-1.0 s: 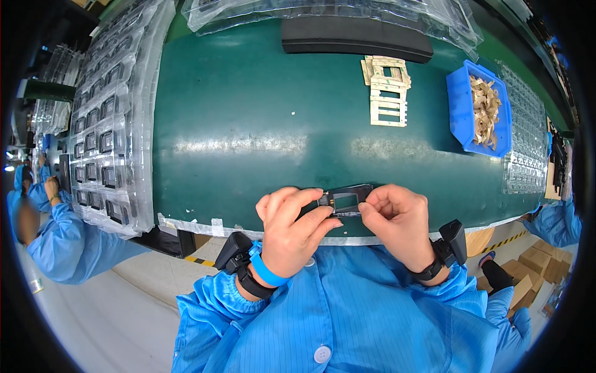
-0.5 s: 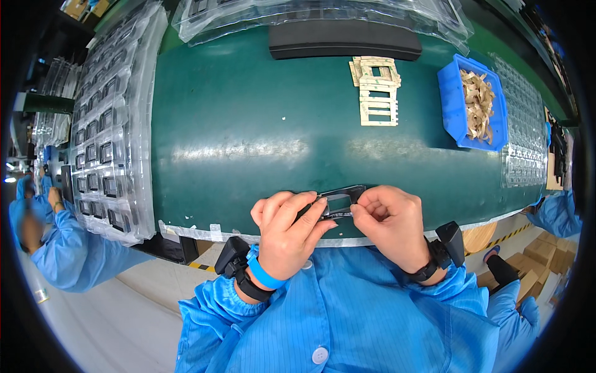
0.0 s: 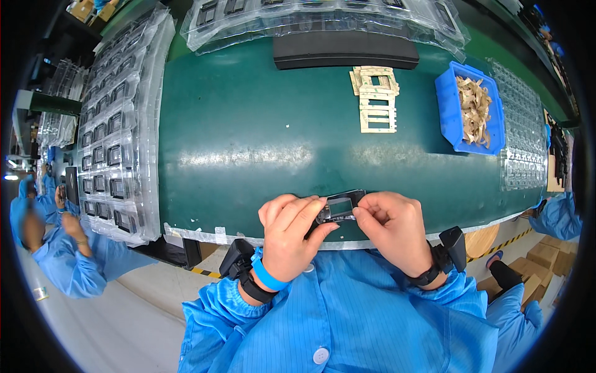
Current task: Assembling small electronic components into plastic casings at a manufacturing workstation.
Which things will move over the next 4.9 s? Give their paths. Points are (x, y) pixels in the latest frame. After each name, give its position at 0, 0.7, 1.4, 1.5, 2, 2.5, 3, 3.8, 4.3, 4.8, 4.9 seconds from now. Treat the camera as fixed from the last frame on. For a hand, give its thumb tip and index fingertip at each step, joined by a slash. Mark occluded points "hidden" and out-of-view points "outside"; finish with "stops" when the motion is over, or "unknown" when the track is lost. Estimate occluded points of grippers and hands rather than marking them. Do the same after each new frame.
black plastic casing with window: (339, 206) (339, 207) (339, 201) (338, 203) (340, 203) (341, 203) (341, 195) (326, 195) (319, 195) (312, 195) (311, 192)
left hand: (332, 229)/(323, 204) (329, 228)/(327, 205) (327, 200)/(321, 178) (326, 185)/(327, 170) (333, 184)/(333, 174) (334, 184)/(335, 175) (344, 220)/(342, 207) (322, 220)/(333, 209) (328, 221)/(334, 207) (324, 220)/(335, 208) (321, 218)/(334, 207)
right hand: (358, 212)/(363, 209) (357, 211)/(362, 207) (363, 187)/(361, 175) (358, 188)/(357, 175) (349, 185)/(353, 178) (353, 184)/(354, 183) (357, 184)/(364, 190) (358, 205)/(342, 192) (333, 196)/(324, 190) (321, 190)/(316, 186) (325, 189)/(320, 184)

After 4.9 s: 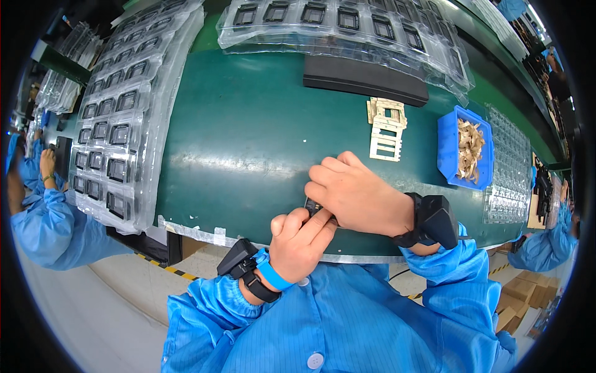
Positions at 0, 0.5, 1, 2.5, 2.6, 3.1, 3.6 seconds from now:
black plastic casing with window: (314, 206) (326, 212) (333, 218) (323, 209) (321, 215) (320, 212) (315, 218)
left hand: (320, 231)/(333, 222) (313, 230)/(326, 224) (326, 232)/(323, 203) (316, 219)/(312, 197) (320, 228)/(312, 198) (318, 226)/(310, 199) (318, 229)/(311, 209)
right hand: (328, 204)/(325, 199) (450, 162)/(453, 160) (429, 177)/(430, 170) (331, 213)/(328, 196) (329, 216)/(324, 197) (329, 223)/(321, 202) (323, 207)/(330, 199)

